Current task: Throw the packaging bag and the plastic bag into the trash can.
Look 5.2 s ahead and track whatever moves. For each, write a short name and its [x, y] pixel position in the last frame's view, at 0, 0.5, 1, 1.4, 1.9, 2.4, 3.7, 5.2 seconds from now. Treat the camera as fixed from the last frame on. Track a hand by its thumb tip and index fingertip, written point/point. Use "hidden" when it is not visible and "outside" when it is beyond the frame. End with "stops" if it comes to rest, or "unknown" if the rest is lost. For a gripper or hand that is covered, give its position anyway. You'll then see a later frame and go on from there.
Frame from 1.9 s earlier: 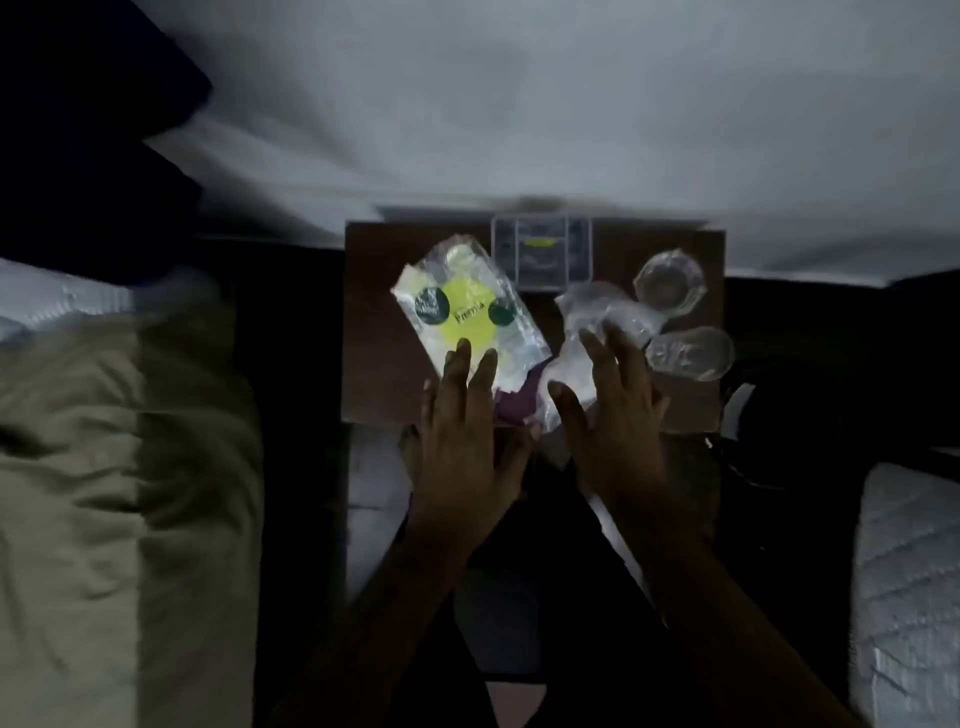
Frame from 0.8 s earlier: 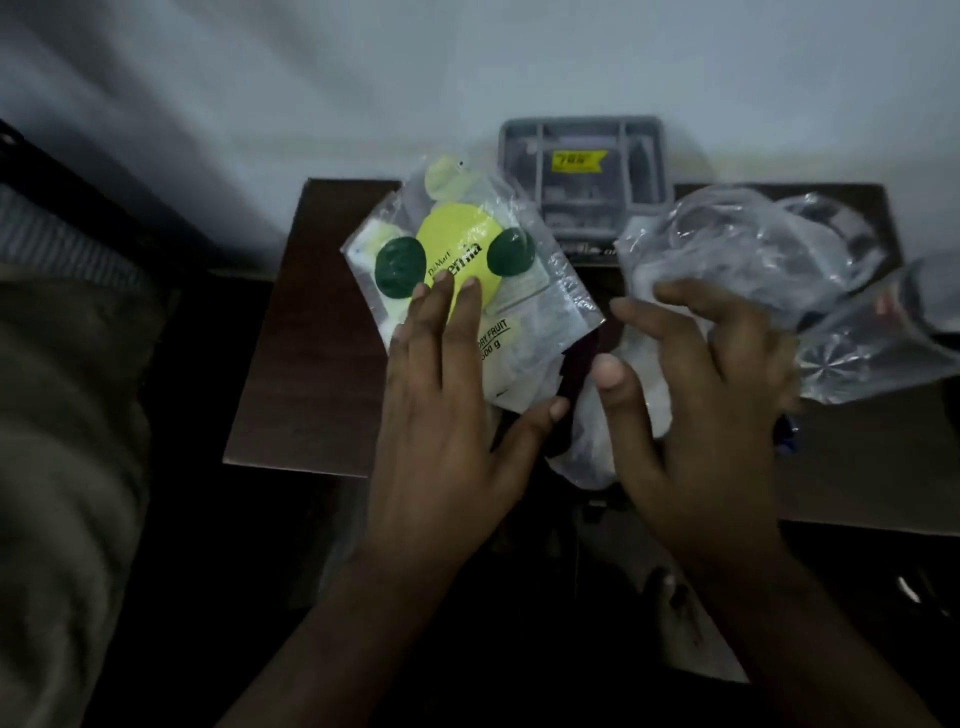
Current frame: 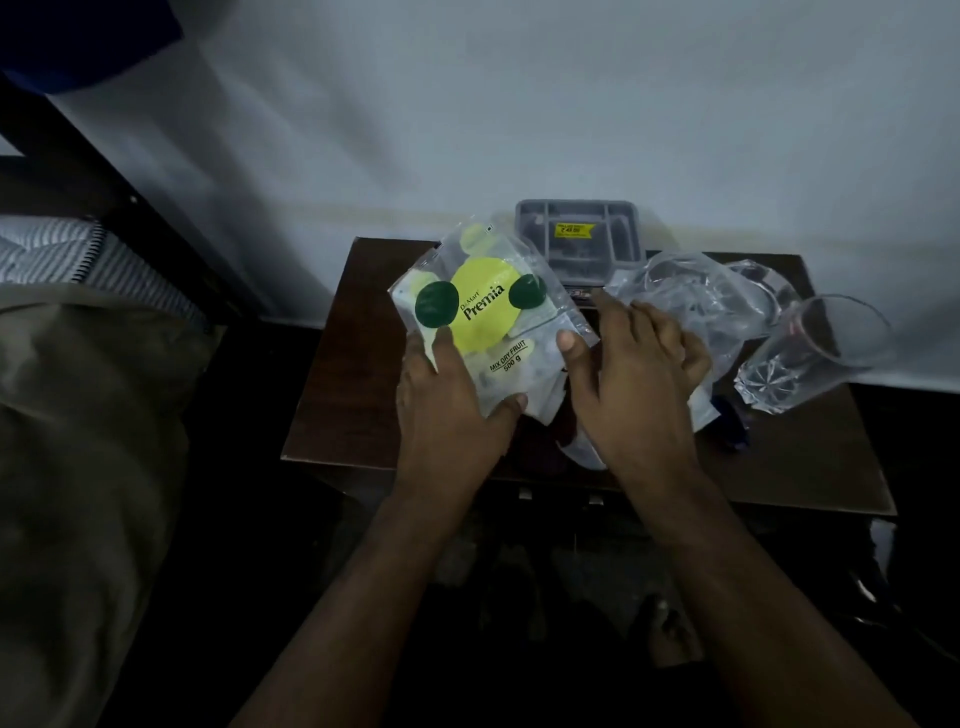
yellow and green printed packaging bag: [487, 315] [425, 359] [424, 363] [428, 344] [468, 321] [506, 271] [533, 486] [814, 598]
clear plastic bag: [690, 323] [690, 323] [690, 323] [690, 323] [690, 323] [690, 323] [690, 323] [933, 537]
left hand: [523, 397]/[445, 322] [521, 424]/[424, 330] [491, 453]/[416, 367] [522, 426]/[388, 299] [543, 435]/[406, 314] [608, 489]/[452, 265] [549, 361]/[539, 384] outside
right hand: [571, 331]/[600, 299] [545, 348]/[546, 318] [494, 394]/[511, 354] [504, 343]/[492, 329] [537, 325]/[522, 312] [531, 349]/[506, 311] [601, 417]/[618, 344] outside

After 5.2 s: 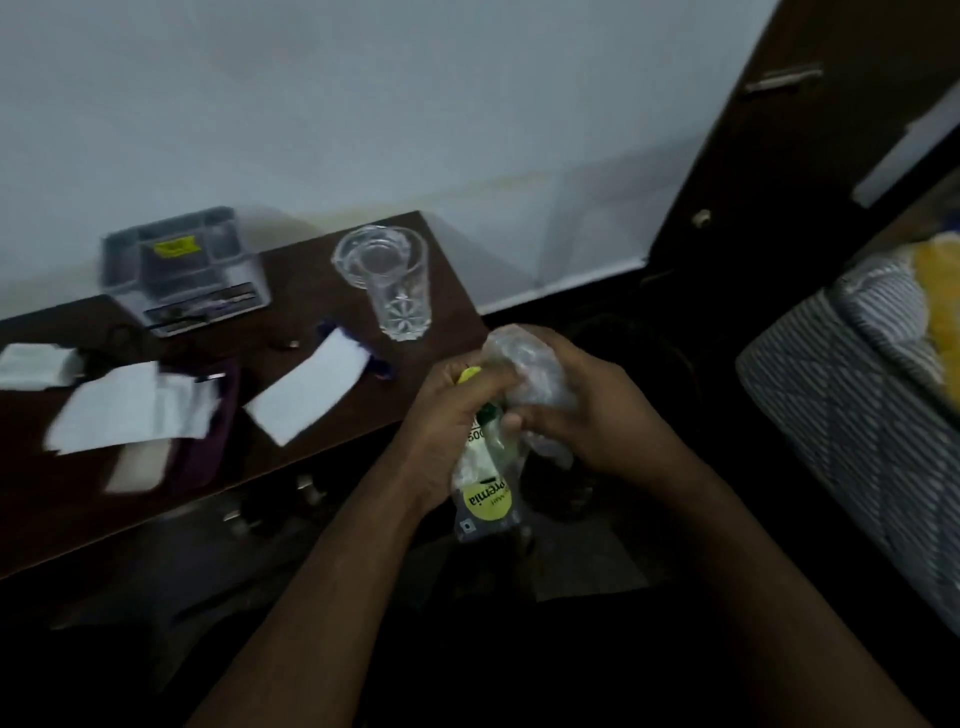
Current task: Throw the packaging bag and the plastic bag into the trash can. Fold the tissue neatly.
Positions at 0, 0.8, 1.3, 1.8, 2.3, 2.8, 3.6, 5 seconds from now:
yellow and green printed packaging bag: [483, 465] [559, 426] [625, 337] [575, 388] [628, 390] [602, 387] stops
clear plastic bag: [530, 378] [607, 419] [607, 419] [607, 419] [607, 419] [607, 419] hidden hidden
stack of white tissues: [127, 408] [127, 408] [127, 408] [127, 408] [127, 408] [127, 408] [150, 398] [163, 392]
single white tissue strip: [307, 387] [307, 387] [307, 387] [307, 387] [307, 387] [307, 387] [282, 411] [105, 396]
left hand: [522, 378]/[533, 387] [577, 313]/[577, 342] [573, 316]/[586, 330] [558, 323]/[586, 342] [532, 328]/[536, 359] [344, 440]/[316, 411] [176, 421]/[161, 409] outside
right hand: [499, 418]/[503, 329] [611, 346]/[604, 331] [646, 334]/[668, 315] [591, 392]/[613, 370] [541, 379]/[553, 354] [345, 392]/[353, 362] [238, 401]/[240, 382] [111, 386]/[117, 354]

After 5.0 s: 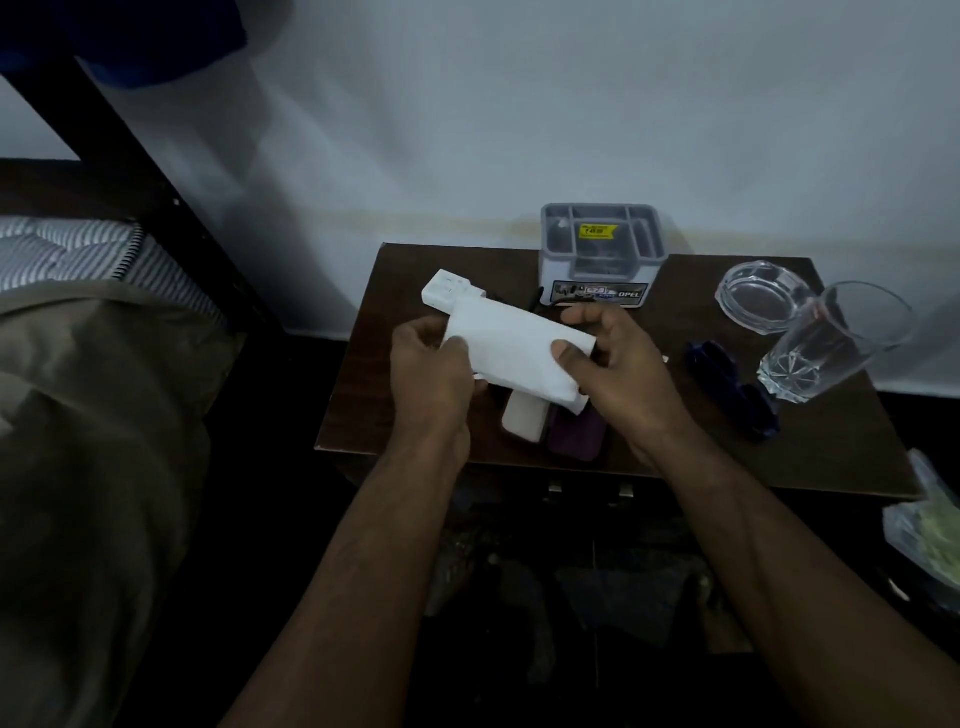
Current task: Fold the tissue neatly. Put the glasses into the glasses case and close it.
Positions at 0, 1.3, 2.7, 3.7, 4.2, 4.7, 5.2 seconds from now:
stack of white tissues: [518, 350] [510, 352] [424, 381] stops
dark blue glasses: [732, 389] [732, 389] [732, 389] [656, 377] [613, 388] [591, 399] [582, 414]
maroon glasses case: [555, 425] [555, 425] [555, 425] [606, 393] [614, 412] [617, 438] [616, 434]
black charging cable: [593, 324] [593, 324] [553, 337] [544, 326] stops
left hand: [462, 341]/[448, 317] [477, 333]/[485, 349] [509, 311]/[519, 320] [536, 401]/[563, 359] [578, 401]/[546, 332] [591, 411]/[571, 325] [570, 393]/[575, 340]
right hand: [557, 346]/[565, 319] [528, 347]/[530, 308] [592, 367]/[589, 354] [699, 398]/[676, 379] [623, 366]/[617, 349] [594, 382]/[577, 365] [584, 396]/[575, 363]

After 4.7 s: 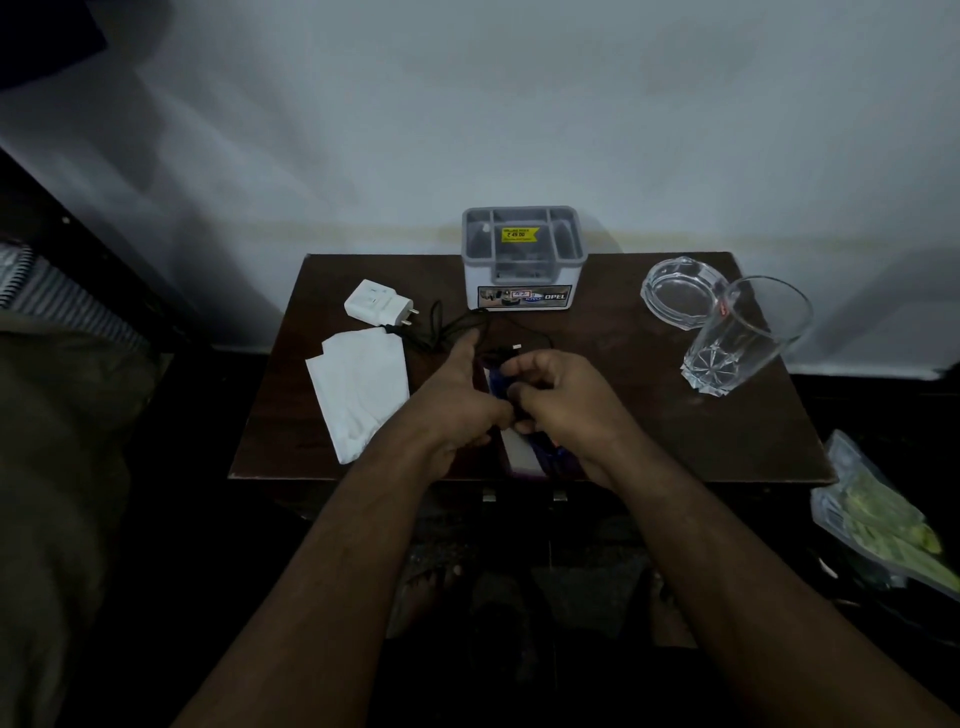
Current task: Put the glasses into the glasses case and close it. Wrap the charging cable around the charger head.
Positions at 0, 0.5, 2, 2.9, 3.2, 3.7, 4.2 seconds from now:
maroon glasses case: [531, 447] [534, 443] [524, 404] [571, 392] [632, 393] stops
black charging cable: [442, 330] [442, 330] [442, 330] [442, 330] [442, 330] [459, 326] [447, 280]
left hand: [512, 419]/[492, 332] [494, 401]/[499, 346] [500, 359]/[510, 394] [558, 380]/[542, 375] [524, 366]/[517, 385] [465, 371]/[452, 341] [442, 277]/[444, 309]
right hand: [516, 389]/[500, 372] [507, 404]/[500, 369] [550, 421]/[498, 362] [582, 415]/[563, 347] [538, 361]/[540, 341] [493, 374]/[493, 334] [510, 293]/[516, 284]

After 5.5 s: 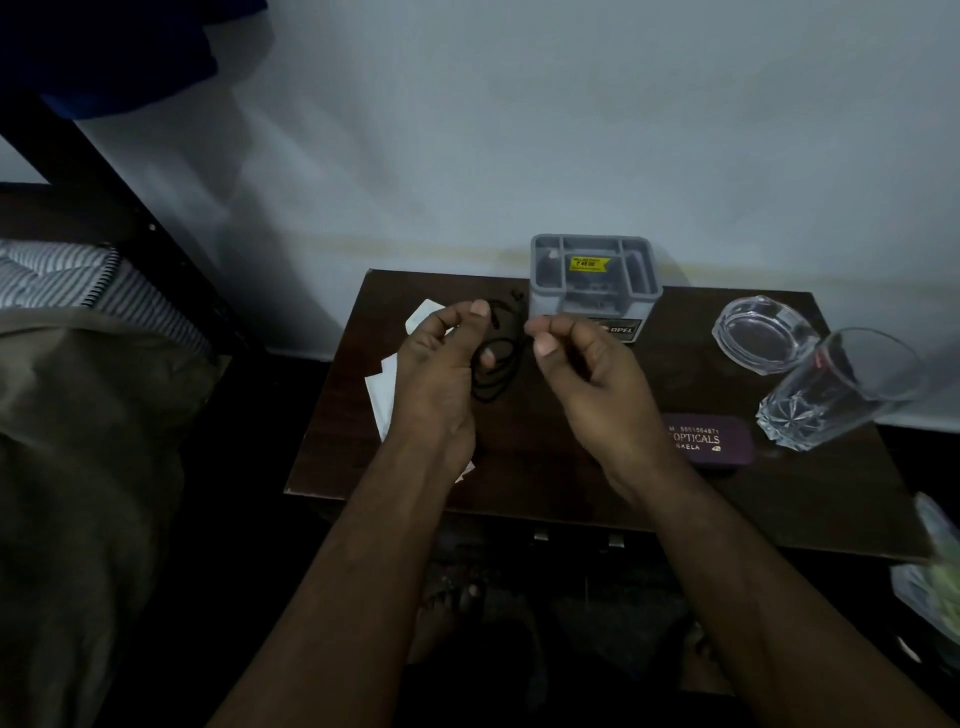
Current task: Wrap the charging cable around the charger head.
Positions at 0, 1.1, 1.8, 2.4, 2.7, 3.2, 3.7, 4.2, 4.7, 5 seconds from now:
black charging cable: [497, 357] [504, 362] [512, 376] [510, 356] [489, 351] [489, 356] [497, 348] [492, 326] [436, 354] [461, 339]
white charger head: [425, 315] [425, 315] [425, 315] [425, 315] [425, 315] [451, 324] [456, 330] [435, 287] [381, 360] [415, 325]
left hand: [486, 309]/[489, 307] [458, 321]/[465, 305] [522, 365]/[512, 354] [457, 361]/[468, 324] [455, 360]/[456, 301] [452, 353]/[456, 311] [466, 354]/[442, 313] [446, 283]/[441, 289] [342, 310]/[416, 333] [364, 277]/[433, 313]
right hand: [540, 340]/[529, 328] [543, 387]/[532, 356] [561, 308]/[552, 297] [547, 312]/[536, 322] [490, 360]/[483, 366] [489, 361]/[482, 360] [495, 353]/[488, 353] [493, 333]/[479, 336] [449, 343]/[428, 343] [469, 332]/[454, 326]

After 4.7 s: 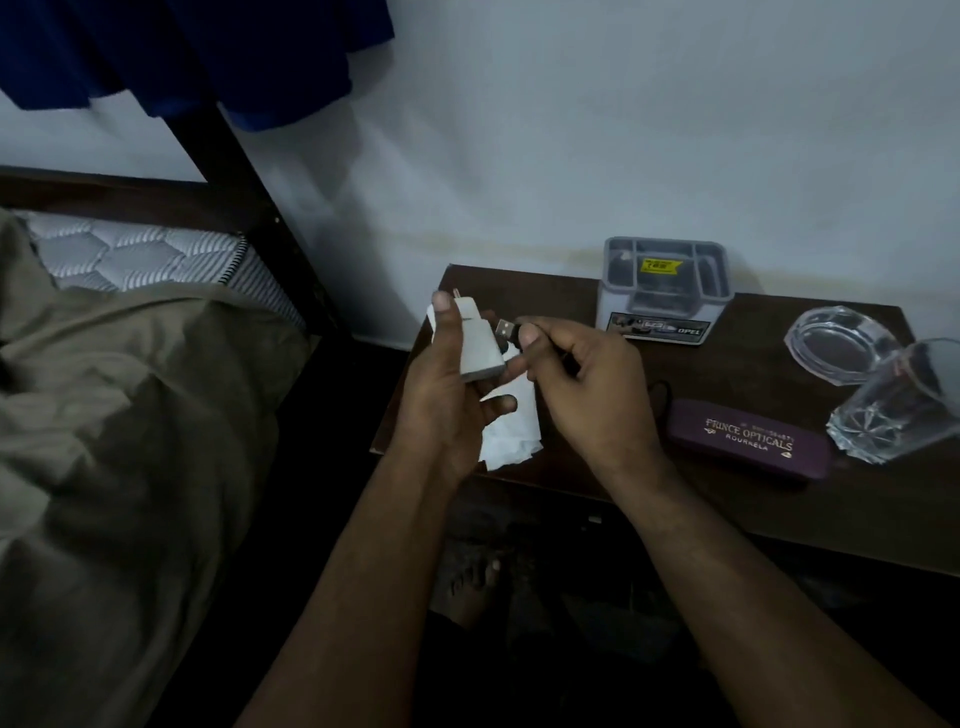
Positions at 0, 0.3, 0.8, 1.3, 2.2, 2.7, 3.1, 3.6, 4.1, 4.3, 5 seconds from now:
black charging cable: [518, 335] [538, 324] [537, 347] [531, 331] [573, 454] outside outside [638, 690] outside outside [526, 657]
white charger head: [470, 336] [500, 302] [508, 314] [501, 297] hidden hidden hidden outside outside outside outside
left hand: [444, 290]/[501, 316] [460, 265]/[515, 300] [486, 271]/[518, 323] [489, 263]/[514, 308] [319, 345]/[489, 406] outside outside outside/[523, 599] outside outside [482, 623]/[604, 664]
right hand: [531, 324]/[512, 324] [547, 319]/[533, 313] [536, 332]/[524, 344] [526, 324]/[518, 327] [660, 464]/[584, 376] outside outside outside/[672, 714] outside/[874, 599] outside/[806, 567] outside/[583, 703]

